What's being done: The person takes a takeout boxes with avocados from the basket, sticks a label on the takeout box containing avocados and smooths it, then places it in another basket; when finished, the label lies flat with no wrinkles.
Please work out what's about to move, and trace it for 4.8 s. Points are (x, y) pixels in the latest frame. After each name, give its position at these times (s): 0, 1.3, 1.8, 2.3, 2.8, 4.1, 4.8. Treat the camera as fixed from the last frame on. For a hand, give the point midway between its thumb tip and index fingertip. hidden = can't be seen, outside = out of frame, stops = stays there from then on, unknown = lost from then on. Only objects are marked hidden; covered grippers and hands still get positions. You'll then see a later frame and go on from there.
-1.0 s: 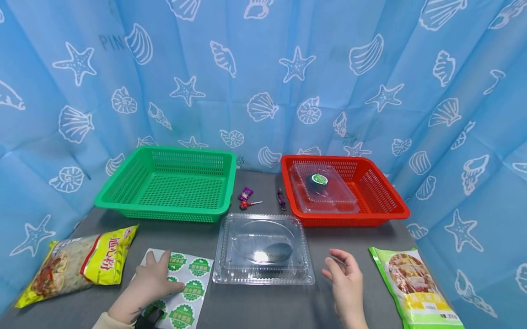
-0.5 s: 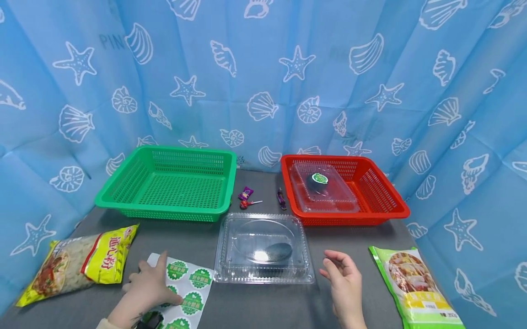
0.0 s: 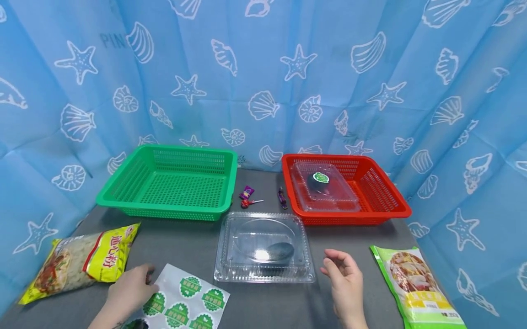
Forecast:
sheet of green round labels: (179, 306) (227, 271) (204, 237) (172, 260) (159, 262) stops
green round label: (154, 303) (247, 258) (281, 229) (275, 233) (259, 232) (263, 240) (264, 259)
clear takeout box with avocado: (263, 247) (263, 247) (263, 247) (263, 247) (263, 247) (260, 244) (260, 266)
left hand: (165, 278) (241, 265) (186, 238) (156, 238) (256, 238) (260, 250) (227, 261)
right hand: (332, 256) (241, 261) (294, 232) (289, 235) (271, 230) (286, 242) (310, 270)

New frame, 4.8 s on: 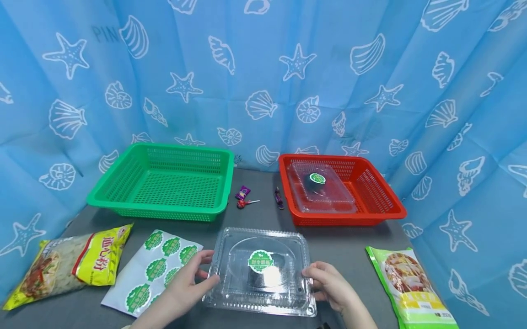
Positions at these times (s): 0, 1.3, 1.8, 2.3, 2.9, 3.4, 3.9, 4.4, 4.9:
green round label: (261, 261) (259, 213) (319, 193) (379, 164) (385, 168) (376, 168) stops
clear takeout box with avocado: (260, 271) (262, 230) (318, 206) (377, 175) (385, 177) (376, 179) stops
left hand: (223, 263) (232, 225) (291, 193) (305, 213) (162, 204) (145, 203) stops
right hand: (308, 272) (323, 238) (362, 221) (425, 192) (428, 192) (418, 191) unknown

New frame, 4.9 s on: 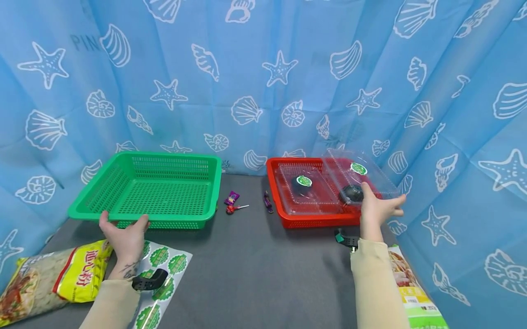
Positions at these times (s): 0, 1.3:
right hand: (394, 188) (368, 182)

